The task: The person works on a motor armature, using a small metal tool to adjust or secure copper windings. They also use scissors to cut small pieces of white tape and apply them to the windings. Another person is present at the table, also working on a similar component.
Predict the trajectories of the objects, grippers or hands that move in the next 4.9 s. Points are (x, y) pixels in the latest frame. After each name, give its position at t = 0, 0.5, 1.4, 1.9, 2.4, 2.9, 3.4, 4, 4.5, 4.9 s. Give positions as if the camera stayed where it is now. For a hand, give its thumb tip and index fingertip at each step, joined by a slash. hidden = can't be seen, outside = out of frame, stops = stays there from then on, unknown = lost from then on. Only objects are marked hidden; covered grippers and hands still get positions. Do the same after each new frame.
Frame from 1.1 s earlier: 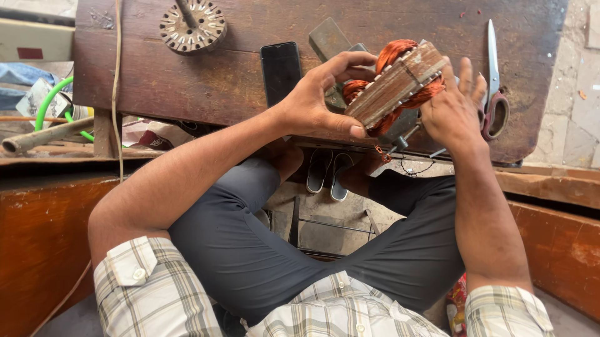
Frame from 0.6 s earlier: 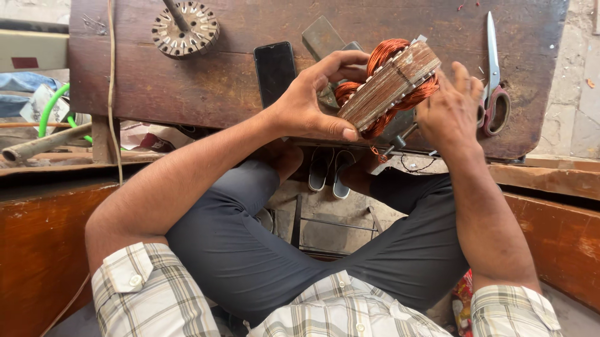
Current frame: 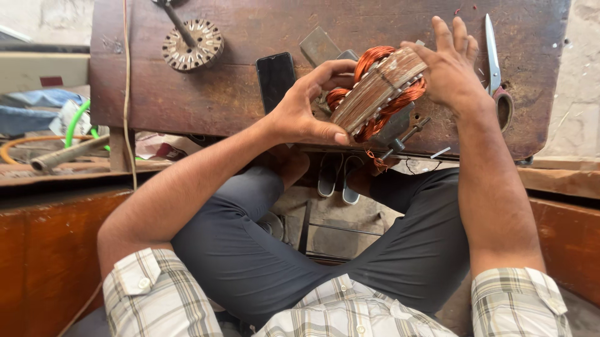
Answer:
small white insulation strip: (419, 44) (421, 53) (426, 48) (420, 53) (420, 56) (420, 56) (421, 55) stops
right hand: (438, 74)/(408, 45) (418, 66)/(417, 50) (427, 57)/(432, 51) (422, 60)/(419, 38) (424, 58)/(412, 50) (423, 59)/(416, 49) (423, 59)/(418, 55) (425, 60)/(422, 49) (427, 59)/(425, 48) (431, 57)/(428, 47)

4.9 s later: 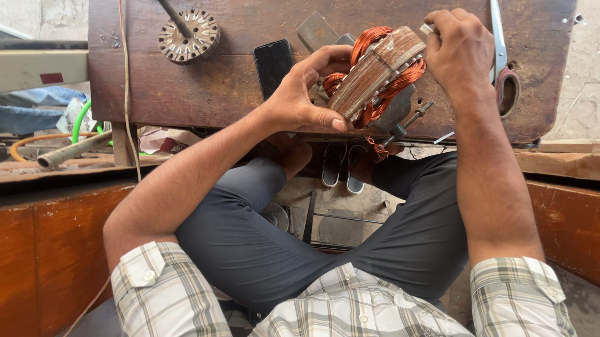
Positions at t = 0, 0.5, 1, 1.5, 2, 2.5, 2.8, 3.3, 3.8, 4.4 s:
small white insulation strip: (427, 29) (426, 33) (426, 20) (434, 22) (429, 34) (434, 40) hidden hidden hidden (430, 33)
right hand: (435, 35)/(432, 24) (431, 39)/(431, 24) (435, 27)/(432, 17) (434, 25)/(438, 20) (437, 40)/(436, 31) (432, 42)/(431, 29) (425, 48)/(422, 22) (418, 48)/(421, 26) (411, 50)/(420, 24) (433, 42)/(430, 24)

